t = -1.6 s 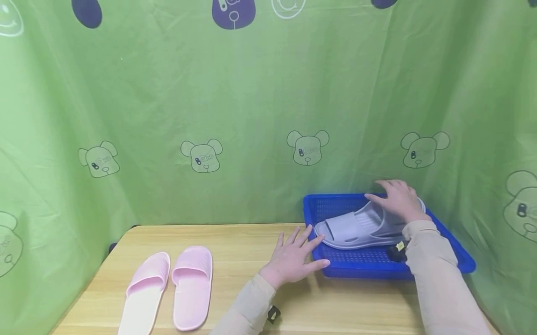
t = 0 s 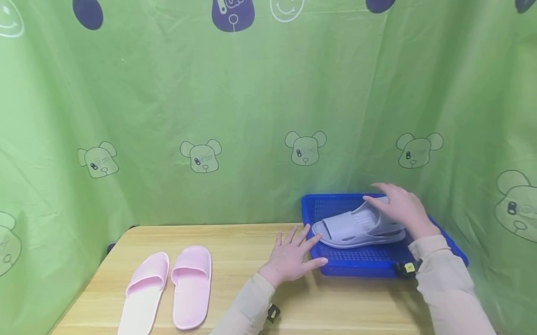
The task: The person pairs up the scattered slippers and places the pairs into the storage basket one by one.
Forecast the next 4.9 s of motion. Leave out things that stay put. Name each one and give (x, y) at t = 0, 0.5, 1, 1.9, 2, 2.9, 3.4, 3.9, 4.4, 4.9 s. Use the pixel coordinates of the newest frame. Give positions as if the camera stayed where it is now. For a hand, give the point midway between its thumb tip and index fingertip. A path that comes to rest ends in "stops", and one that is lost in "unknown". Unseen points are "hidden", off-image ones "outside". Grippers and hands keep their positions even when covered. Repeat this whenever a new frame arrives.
right hand: (379, 190) (376, 196) (368, 204) (349, 219) (347, 220) (310, 234) (291, 243) (273, 251) (254, 256) (239, 259)

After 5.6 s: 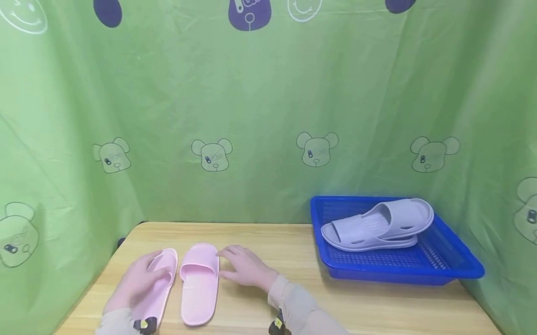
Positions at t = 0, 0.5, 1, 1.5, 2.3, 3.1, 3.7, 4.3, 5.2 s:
pink slipper: (154, 291) (154, 291) (154, 292) (155, 294) (158, 293) (160, 289) (164, 284) (165, 280) (165, 276)
pink slipper: (200, 284) (200, 284) (200, 284) (199, 284) (200, 284) (204, 279) (212, 272) (219, 266) (226, 261)
left hand: (181, 258) (181, 260) (181, 261) (181, 262) (181, 261) (178, 255) (174, 251) (173, 249) (170, 247)
right hand: (231, 261) (223, 261) (214, 258) (209, 258) (209, 254) (216, 248) (229, 242) (240, 239) (249, 235)

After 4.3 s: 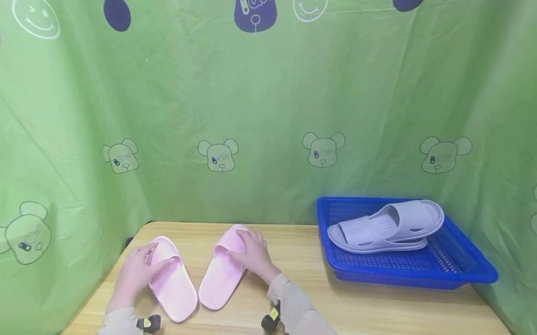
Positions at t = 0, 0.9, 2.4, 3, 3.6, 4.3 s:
pink slipper: (171, 279) (171, 276) (171, 268) (172, 263) (176, 259) (180, 258)
pink slipper: (225, 266) (232, 262) (237, 253) (238, 249) (238, 244) (238, 244)
right hand: (246, 239) (254, 235) (261, 228) (262, 225) (264, 223) (265, 221)

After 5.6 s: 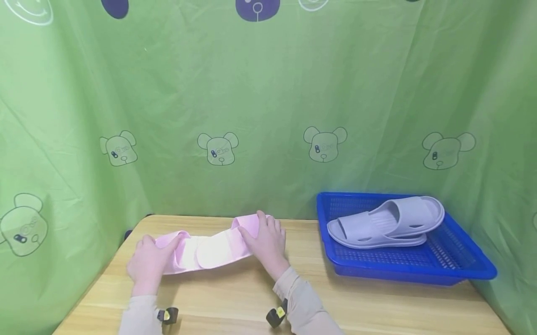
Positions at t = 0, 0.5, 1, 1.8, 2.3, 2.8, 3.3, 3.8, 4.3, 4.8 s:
pink slipper: (235, 242) (235, 243) (234, 243) (230, 242) (227, 241) (224, 240) (223, 238) (226, 240) (233, 238) (230, 238)
right hand: (263, 218) (264, 218) (263, 219) (258, 222) (251, 230) (252, 234) (252, 233) (249, 239) (249, 246) (250, 246)

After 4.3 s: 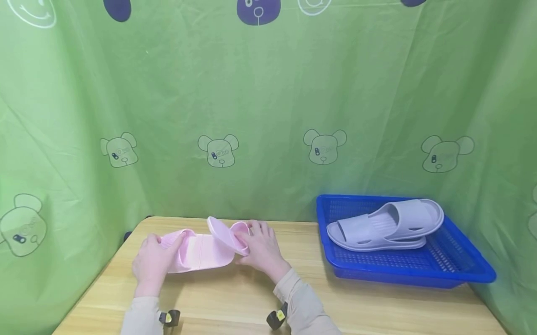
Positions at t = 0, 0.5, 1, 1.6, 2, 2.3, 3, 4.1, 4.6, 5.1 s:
pink slipper: (232, 239) (230, 239) (229, 249) (232, 249) (232, 250) (232, 248) (232, 242) (229, 243) (227, 245) (223, 247)
right hand: (248, 247) (249, 247) (251, 250) (252, 245) (253, 245) (252, 244) (251, 239) (246, 240) (242, 242) (238, 243)

